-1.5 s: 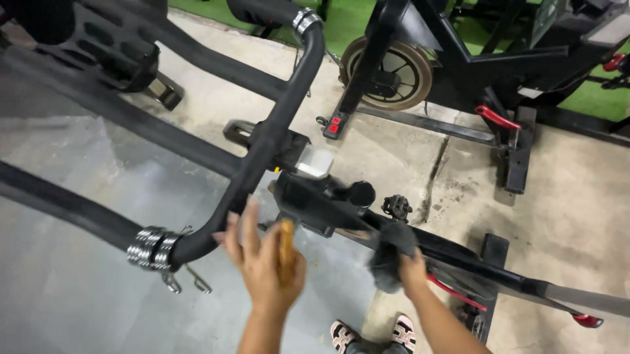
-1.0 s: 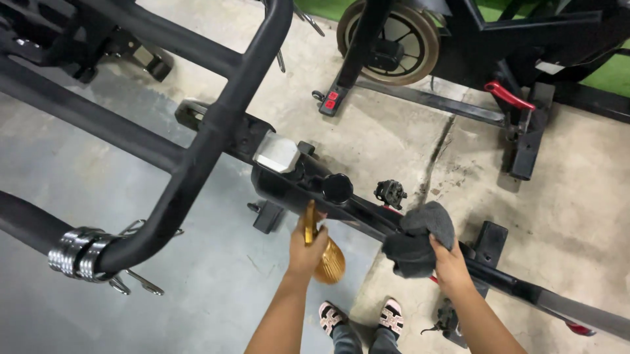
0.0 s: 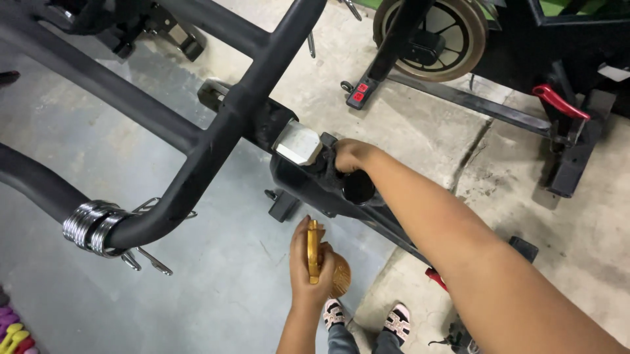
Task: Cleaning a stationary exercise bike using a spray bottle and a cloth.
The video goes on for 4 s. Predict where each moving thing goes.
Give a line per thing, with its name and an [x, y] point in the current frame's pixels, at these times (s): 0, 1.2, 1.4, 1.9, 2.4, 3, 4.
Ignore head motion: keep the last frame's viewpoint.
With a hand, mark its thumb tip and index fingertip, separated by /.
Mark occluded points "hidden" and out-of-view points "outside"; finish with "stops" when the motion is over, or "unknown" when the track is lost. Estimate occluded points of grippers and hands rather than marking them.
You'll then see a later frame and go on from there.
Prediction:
gold spray bottle: [327, 265] [348, 246] [342, 251] [373, 222] [393, 203] [392, 201] [382, 215]
dark gray cloth: [328, 162] [381, 199] [373, 195] [521, 267] [462, 236] [543, 277] [569, 304]
left hand: [325, 249]/[309, 220] [352, 235]/[348, 211] [347, 238]/[345, 214] [381, 222]/[387, 197] [399, 205]/[401, 189] [396, 205]/[404, 179] [393, 213]/[416, 176]
right hand: [340, 163]/[328, 157] [363, 197]/[371, 168] [360, 205]/[377, 183] [511, 257]/[510, 257] [413, 227]/[439, 206] [499, 272]/[515, 251] [546, 304]/[545, 277]

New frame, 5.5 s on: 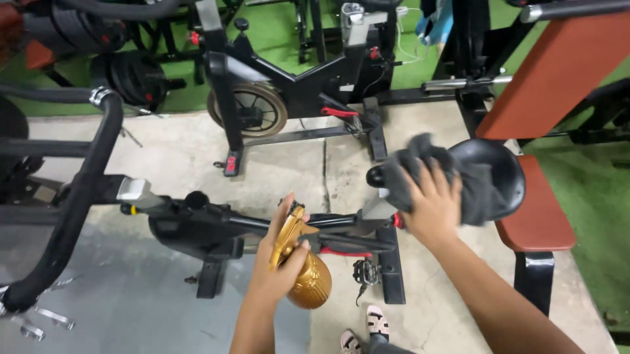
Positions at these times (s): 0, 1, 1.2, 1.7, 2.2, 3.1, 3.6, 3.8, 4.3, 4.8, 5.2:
gold spray bottle: [303, 264] [371, 242] [404, 231] [434, 247] [447, 290] [436, 316] [479, 299] [495, 291] [512, 308] [513, 305] [510, 303]
dark gray cloth: [438, 180] [476, 170] [475, 165] [453, 162] [494, 191] [505, 200] [455, 177] [411, 173] [487, 180] [397, 185] [401, 171]
left hand: [302, 242]/[287, 196] [361, 221]/[339, 181] [396, 213]/[372, 171] [423, 228]/[393, 188] [438, 270]/[406, 225] [428, 292]/[394, 249] [460, 276]/[421, 238] [476, 270]/[434, 236] [490, 291]/[443, 266] stops
right hand: [402, 210]/[403, 167] [475, 218]/[462, 174] [474, 209]/[451, 169] [425, 143]/[417, 143] [494, 231]/[481, 205] [529, 170]/[519, 167] [423, 185]/[406, 158] [390, 200]/[364, 178] [495, 217]/[454, 210] [386, 192]/[361, 182] [420, 205]/[400, 196]

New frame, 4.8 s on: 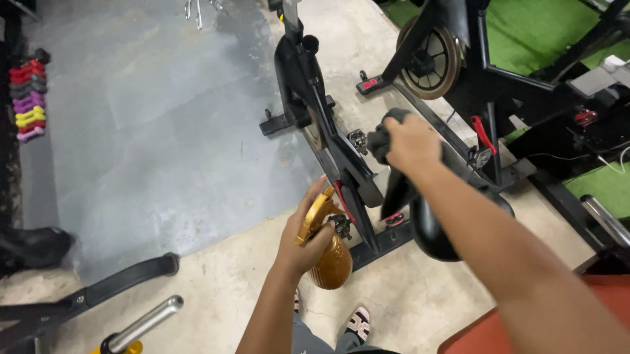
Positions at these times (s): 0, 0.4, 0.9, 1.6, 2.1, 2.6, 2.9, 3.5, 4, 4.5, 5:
gold spray bottle: [327, 250] [327, 246] [327, 240] [300, 196] [295, 182] [301, 182] [305, 180] [307, 180] [291, 184] [287, 205] [290, 198]
dark gray cloth: [404, 157] [425, 160] [428, 218] [417, 192] [402, 193] [380, 182] [362, 164] [372, 164] [388, 189] [375, 185] [346, 187]
left hand: [328, 225]/[323, 179] [329, 224]/[323, 176] [326, 217]/[320, 171] [304, 184]/[302, 147] [299, 174]/[303, 146] [302, 175]/[303, 155] [304, 174]/[306, 156] [307, 175]/[309, 154] [294, 178]/[296, 154] [286, 198]/[285, 181] [289, 196]/[290, 178]
right hand: [389, 149]/[385, 123] [401, 194]/[401, 176] [388, 241]/[382, 229] [393, 182]/[398, 175] [387, 180]/[392, 176] [368, 168]/[373, 160] [355, 149]/[360, 143] [359, 158]/[356, 141] [372, 195]/[370, 175] [359, 185]/[354, 171] [339, 193]/[333, 182]

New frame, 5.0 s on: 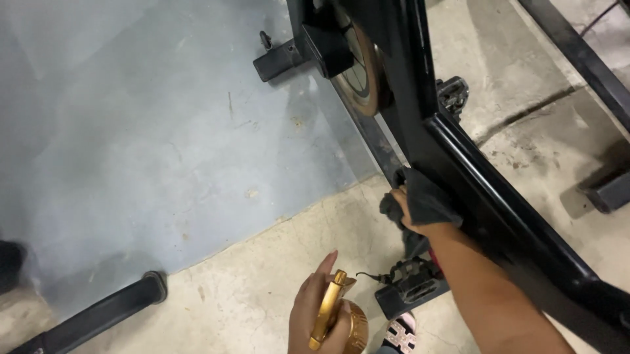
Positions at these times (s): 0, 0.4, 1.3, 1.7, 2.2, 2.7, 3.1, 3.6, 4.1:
gold spray bottle: [341, 319] [350, 318] [363, 322] [362, 327] [365, 332] [368, 339] [384, 351] outside outside
dark gray cloth: [418, 205] [421, 215] [402, 197] [424, 232] [412, 277] [413, 267] [418, 296] [426, 233] [508, 270]
left hand: [339, 309]/[335, 255] [351, 309]/[340, 252] [365, 311]/[356, 255] [366, 315]/[356, 261] [369, 324]/[360, 271] [371, 329]/[362, 275] [389, 338]/[380, 282] [381, 345]/[369, 288] outside/[380, 312]
right hand: [406, 215]/[394, 192] [415, 235]/[392, 214] [404, 226]/[381, 200] [433, 270]/[416, 248] [399, 293]/[430, 265] [398, 267]/[436, 248] [428, 308]/[432, 281] [409, 264]/[413, 224] [503, 324]/[487, 298]

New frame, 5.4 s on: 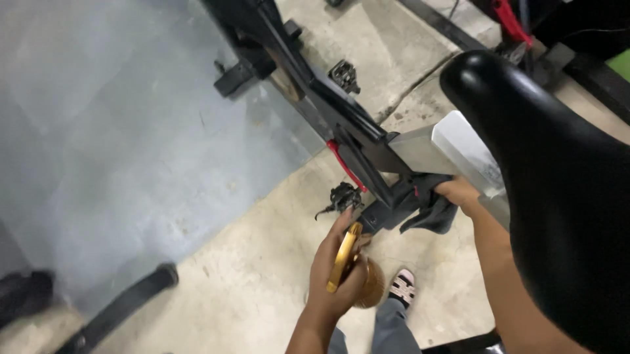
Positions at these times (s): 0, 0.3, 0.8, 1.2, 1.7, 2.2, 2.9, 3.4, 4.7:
gold spray bottle: [356, 271] [371, 268] [351, 289] [363, 275] [494, 213] [505, 205] outside [360, 47] [337, 36]
dark gray cloth: [425, 202] [428, 204] [539, 85] [497, 152] [446, 124] [416, 94] outside outside [330, 88]
left hand: [357, 259]/[350, 212] [373, 255]/[359, 204] [347, 260]/[318, 187] [356, 236]/[315, 146] [474, 182]/[407, 122] [473, 170]/[384, 114] outside [339, 9]/outside [352, 26]/[322, 28]
right hand: [431, 184]/[438, 172] [468, 174]/[466, 156] [572, 140]/[549, 97] [524, 166]/[485, 120] [463, 135]/[418, 105] [424, 92]/[399, 88] outside outside [345, 125]/[331, 120]

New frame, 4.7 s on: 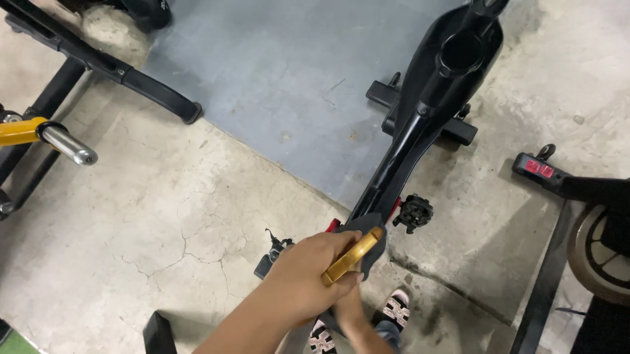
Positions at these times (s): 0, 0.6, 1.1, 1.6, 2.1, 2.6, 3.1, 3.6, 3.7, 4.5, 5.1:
gold spray bottle: [345, 265] [341, 265] [347, 262] [349, 265] [333, 275] [319, 281] [315, 293] [396, 233] [403, 213] [387, 225] [407, 193]
dark gray cloth: [366, 236] [383, 225] [395, 208] [369, 264] [360, 267] [334, 293] [335, 289] [398, 228] [405, 213] [419, 172] [410, 175]
left hand: [354, 283]/[357, 241] [358, 284]/[356, 249] [357, 281]/[357, 232] [364, 289]/[361, 256] [366, 290]/[363, 240] [356, 297]/[358, 241] [348, 314]/[356, 258] [434, 239]/[438, 196] [434, 218]/[434, 179] [391, 209]/[388, 197] [412, 190]/[410, 177]
right hand: [325, 267]/[334, 248] [366, 262]/[370, 237] [385, 217]/[392, 201] [333, 285]/[348, 267] [345, 283]/[335, 281] [331, 297]/[312, 289] [338, 288]/[325, 281] [359, 221]/[353, 213] [363, 214]/[357, 205] [413, 175]/[419, 165] [408, 193]/[413, 172]

